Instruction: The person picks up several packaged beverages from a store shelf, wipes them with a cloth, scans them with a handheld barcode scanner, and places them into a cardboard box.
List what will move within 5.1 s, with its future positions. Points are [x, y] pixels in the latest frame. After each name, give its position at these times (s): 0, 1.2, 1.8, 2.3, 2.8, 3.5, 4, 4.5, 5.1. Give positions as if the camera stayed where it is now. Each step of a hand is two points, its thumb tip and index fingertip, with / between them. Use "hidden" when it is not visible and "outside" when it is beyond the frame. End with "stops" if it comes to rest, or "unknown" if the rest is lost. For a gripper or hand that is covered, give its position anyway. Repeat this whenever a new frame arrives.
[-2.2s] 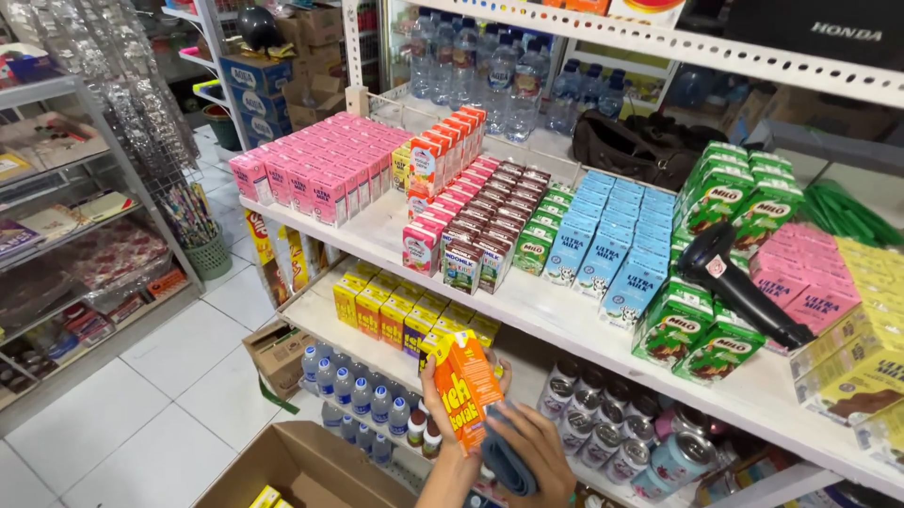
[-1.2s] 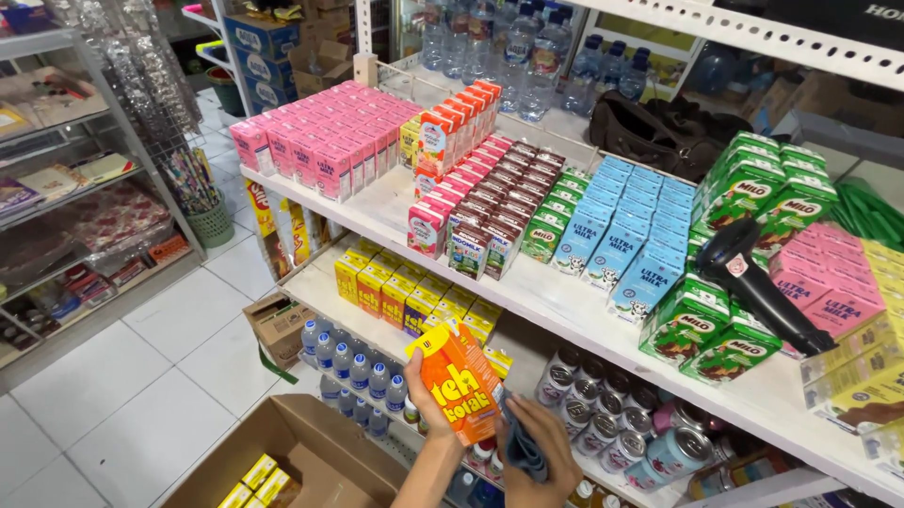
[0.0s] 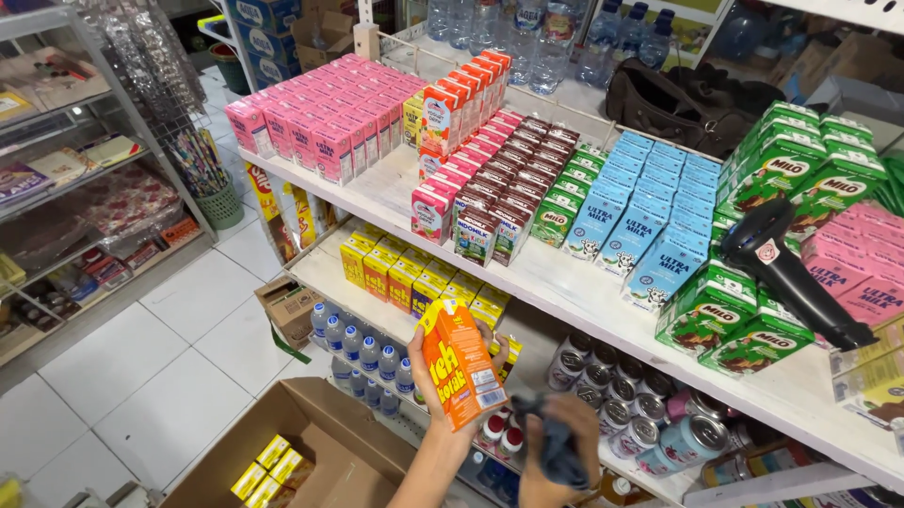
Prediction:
orange Teh Kotak carton: [459, 361] [478, 346] [458, 335] [500, 323] [488, 339] [448, 352] [395, 354] [377, 363] [379, 367]
blue-grey cloth: [555, 443] [543, 361] [731, 414] [899, 460] [790, 383] hidden hidden hidden hidden
black handheld barcode scanner: [787, 271] [787, 271] [787, 271] [787, 271] [787, 271] [763, 268] [657, 368] [568, 451] [567, 471]
left hand: [418, 328]/[460, 311] [467, 316]/[447, 288] [416, 314]/[433, 276] [469, 298]/[527, 295] [451, 299]/[498, 287] [407, 306]/[458, 297] [346, 321]/[397, 305] [316, 343]/[363, 315] [318, 349]/[359, 319]
right hand: [516, 410]/[536, 411] [558, 371]/[580, 321] unknown

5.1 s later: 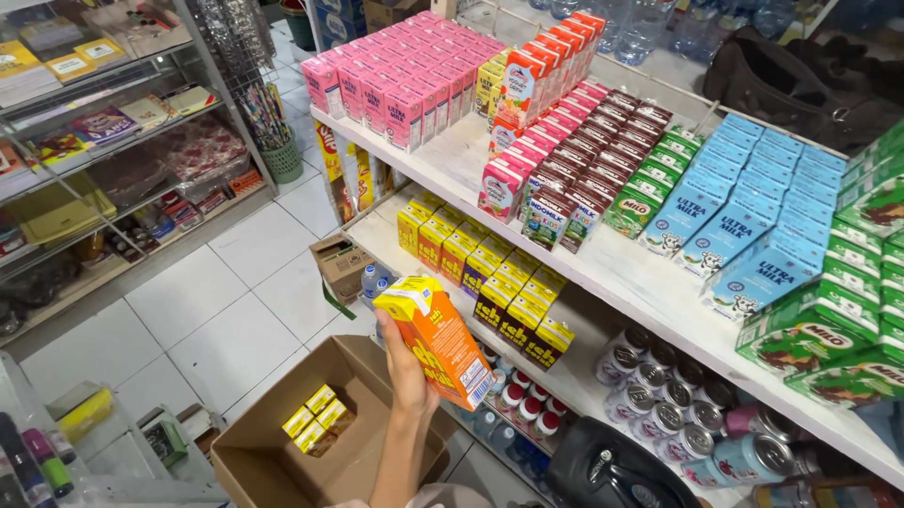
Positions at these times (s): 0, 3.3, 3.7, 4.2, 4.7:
orange Teh Kotak carton: [435, 341] [424, 272] [424, 268] [426, 263] [429, 271]
right hand: [753, 474]/[765, 444] [427, 279]/[442, 258] [424, 273]/[437, 252] [426, 265]/[441, 244] [438, 298]/[444, 265]

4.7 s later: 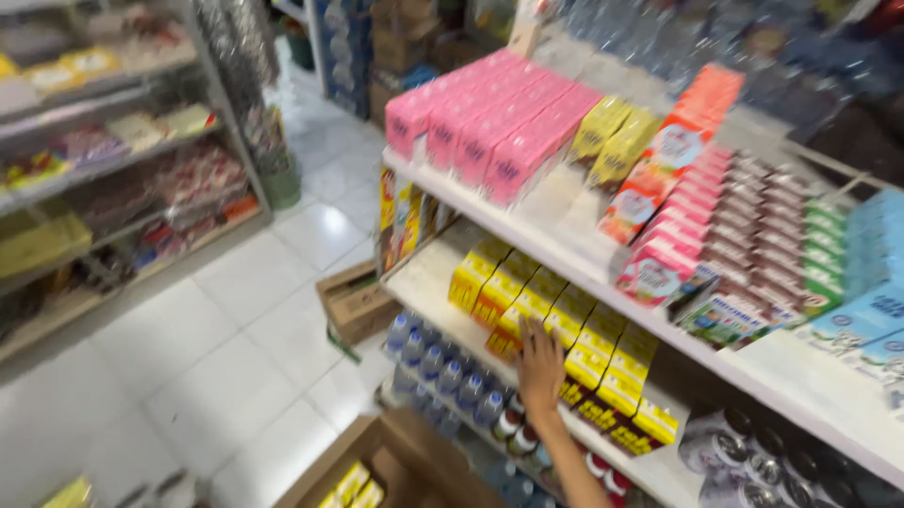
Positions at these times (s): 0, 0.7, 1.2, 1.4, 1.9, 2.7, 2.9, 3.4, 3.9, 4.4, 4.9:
orange Teh Kotak carton: [367, 495] [367, 495] [378, 484] [382, 489] outside outside outside outside outside outside outside
right hand: [515, 352]/[526, 315] [413, 499]/[388, 478] [403, 481]/[384, 468] [402, 484]/[387, 472] outside/[415, 496] outside outside/[676, 486] outside outside outside outside

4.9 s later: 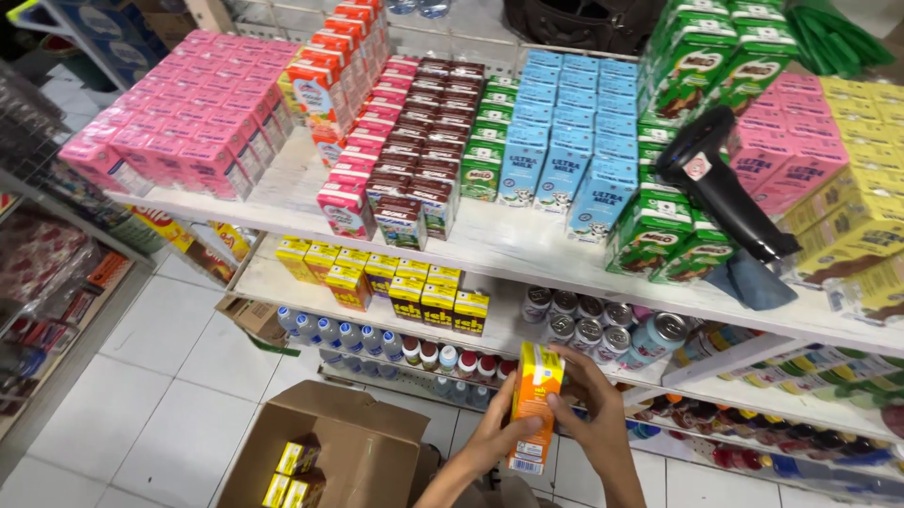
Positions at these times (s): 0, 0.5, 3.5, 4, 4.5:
orange Teh Kotak carton: [535, 406] [473, 392] [297, 278] stops
left hand: [535, 424]/[522, 371] [479, 421]/[448, 370] unknown
right hand: [546, 395]/[555, 350] [488, 415]/[491, 349] [309, 304]/[308, 268] [312, 307]/[323, 271] [320, 297]/[329, 267]

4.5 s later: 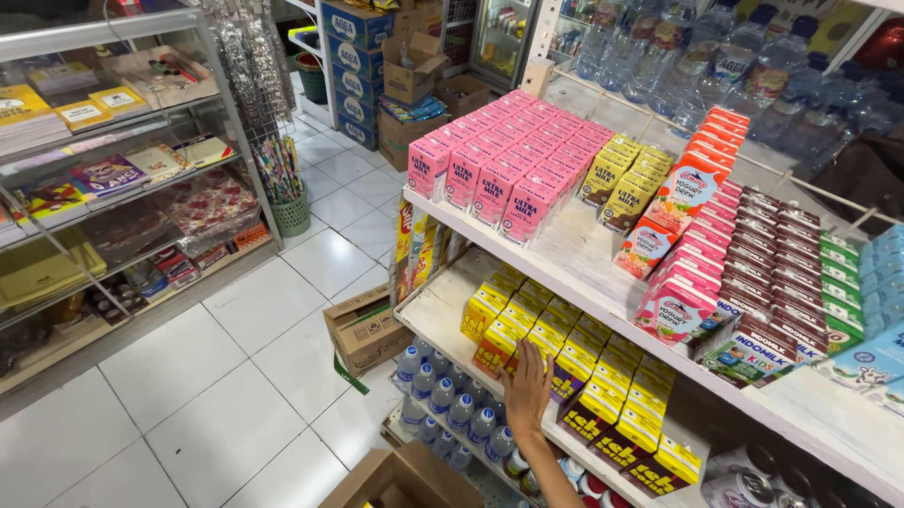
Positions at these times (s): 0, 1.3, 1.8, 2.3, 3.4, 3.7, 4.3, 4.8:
left hand: [337, 460]/[318, 439] outside outside outside outside outside [733, 478]/[777, 486] [764, 480]/[786, 473]
right hand: [498, 368]/[523, 342] outside outside outside outside outside outside outside

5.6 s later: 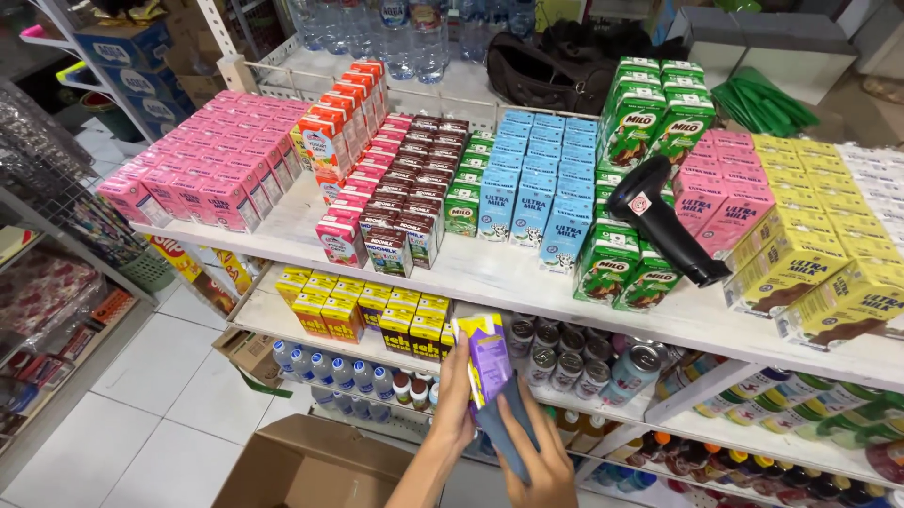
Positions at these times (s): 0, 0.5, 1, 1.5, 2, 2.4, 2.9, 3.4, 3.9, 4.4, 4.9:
purple Teh Kotak carton: [486, 364] [503, 378] [485, 368] [514, 374] [498, 418] [517, 417] [473, 385] [491, 378] [477, 375] [474, 392] [478, 391]
blue-grey cloth: [507, 426] [562, 362] [502, 425] [565, 424] [530, 426] [593, 426] [512, 415] [526, 395] [509, 453] [705, 309] [766, 344]
left hand: [460, 338]/[483, 334] [476, 350]/[510, 343] [451, 345]/[494, 338] [473, 353]/[501, 335] [533, 429]/[516, 380] [544, 446]/[521, 392] [473, 363]/[472, 337] [473, 349]/[497, 350] [456, 347]/[483, 352] [456, 365]/[490, 363] [452, 362]/[492, 363]
right hand: [500, 443]/[502, 398] [547, 365]/[556, 325] [492, 451]/[489, 405] [543, 418]/[556, 398] [522, 448]/[529, 399] [618, 454]/[582, 420] [509, 424]/[504, 378] [523, 401]/[533, 356] [522, 462]/[514, 430] [702, 298]/[729, 295] [650, 242]/[686, 216]

